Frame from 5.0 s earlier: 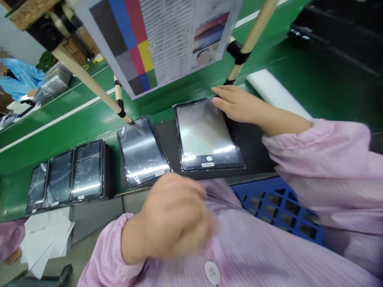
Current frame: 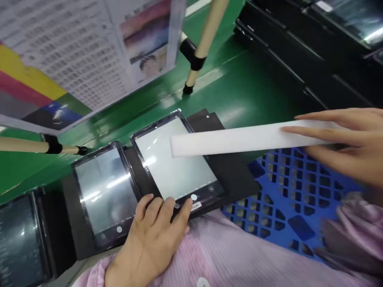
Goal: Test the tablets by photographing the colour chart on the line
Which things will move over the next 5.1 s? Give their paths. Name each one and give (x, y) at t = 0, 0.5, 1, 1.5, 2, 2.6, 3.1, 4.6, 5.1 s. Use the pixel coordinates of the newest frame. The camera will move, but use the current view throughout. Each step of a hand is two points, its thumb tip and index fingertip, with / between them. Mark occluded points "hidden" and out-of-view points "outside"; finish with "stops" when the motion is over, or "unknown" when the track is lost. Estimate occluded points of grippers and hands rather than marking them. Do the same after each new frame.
black tablet in clear film: (107, 195) (107, 195) (107, 195) (111, 193) (113, 199) (100, 235) (49, 253) hidden hidden
long white foam strip: (263, 137) (247, 126) (234, 116) (243, 124) stops
left hand: (183, 220)/(190, 203) (152, 243)/(159, 228) (131, 247)/(134, 229) (115, 237)/(74, 217) (103, 233)/(82, 211) (76, 236)/(90, 209) outside/(34, 230) (141, 226)/(17, 250) (46, 255)/(50, 216)

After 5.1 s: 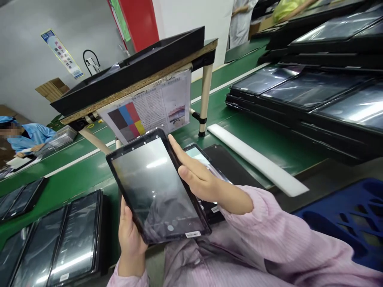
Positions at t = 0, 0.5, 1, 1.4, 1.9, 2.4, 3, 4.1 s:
black tablet in clear film: (157, 188) (148, 202) (134, 214) stops
black tablet in clear film: (206, 171) (206, 171) (209, 182) (207, 188) (167, 172) (166, 168) (164, 167) (204, 189)
left hand: (125, 203)/(124, 189) (118, 206)/(120, 196) (193, 210)/(181, 190) (179, 198)/(163, 186) (178, 203)/(135, 192) (180, 204)/(135, 198) (180, 208)/(135, 201) (173, 195)/(166, 180)
right hand: (177, 169)/(169, 136) (184, 161)/(184, 141) (226, 164)/(218, 159) (205, 167)/(201, 155) (203, 157)/(177, 166) unknown

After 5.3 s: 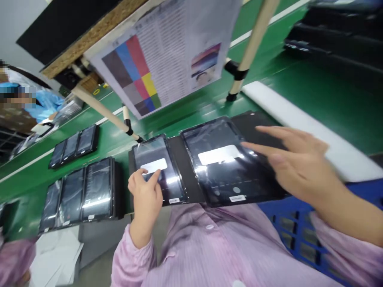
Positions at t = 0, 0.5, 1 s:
left hand: (150, 182)/(159, 171) (117, 196)/(116, 183) (94, 215)/(101, 208)

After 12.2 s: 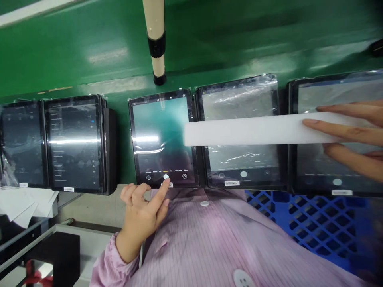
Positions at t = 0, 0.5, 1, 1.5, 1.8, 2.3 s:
long white foam strip: hidden hidden (291, 129) outside outside outside
left hand: (163, 195)/(168, 181) (163, 196)/(165, 181) (170, 202)/(176, 189) (258, 196)/(259, 180) (308, 213)/(298, 192) outside

